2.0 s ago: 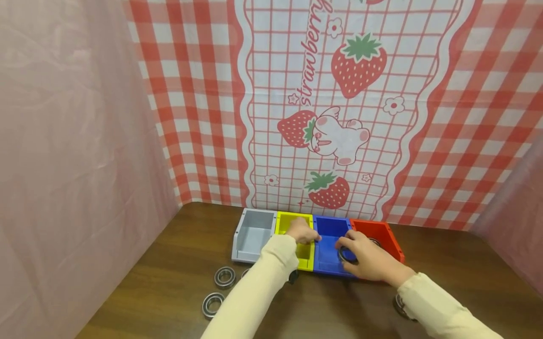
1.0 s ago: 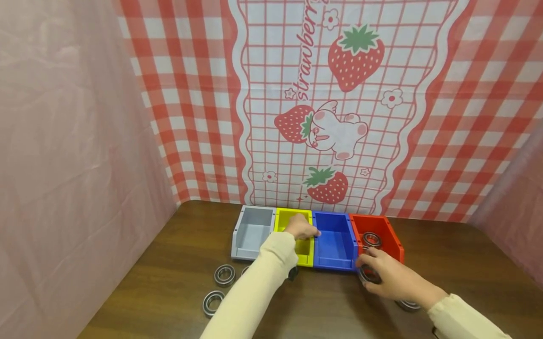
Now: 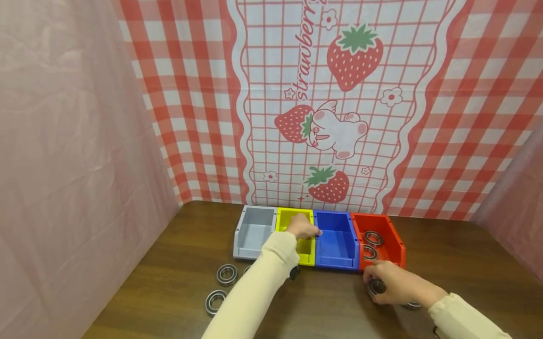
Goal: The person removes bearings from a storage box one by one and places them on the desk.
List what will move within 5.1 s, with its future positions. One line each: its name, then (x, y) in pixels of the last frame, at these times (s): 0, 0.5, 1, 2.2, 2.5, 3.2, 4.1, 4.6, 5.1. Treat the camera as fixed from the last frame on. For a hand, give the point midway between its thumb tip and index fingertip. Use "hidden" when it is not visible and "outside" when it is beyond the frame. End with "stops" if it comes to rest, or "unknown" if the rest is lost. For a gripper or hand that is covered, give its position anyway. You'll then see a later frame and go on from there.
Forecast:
right hand: (373, 290) (375, 294) (375, 294) (374, 270) (372, 261) (370, 251) (367, 248) stops

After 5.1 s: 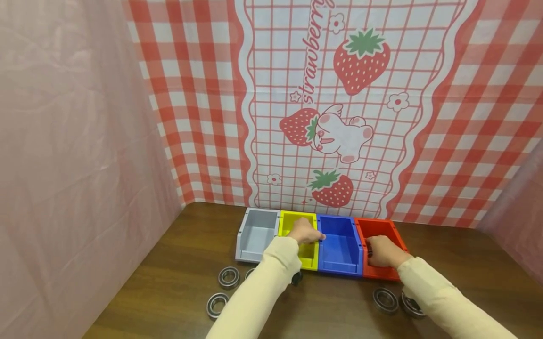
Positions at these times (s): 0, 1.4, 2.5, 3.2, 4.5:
steel ball bearing: (372, 252) (378, 253) (405, 280) (423, 314) (429, 335)
right hand: (369, 252) (372, 253) (398, 279) (412, 312) (424, 331)

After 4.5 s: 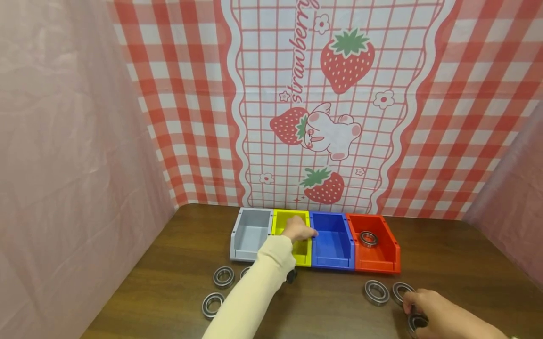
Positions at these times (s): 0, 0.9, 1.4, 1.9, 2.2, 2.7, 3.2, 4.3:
right hand: (414, 320) (375, 247) (364, 240) stops

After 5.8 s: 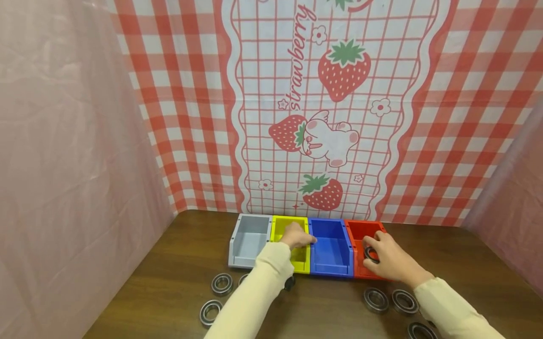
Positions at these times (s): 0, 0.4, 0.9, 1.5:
steel ball bearing: (373, 254) (376, 272) (381, 302) (384, 325)
right hand: (367, 253) (369, 270) (370, 300) (374, 320)

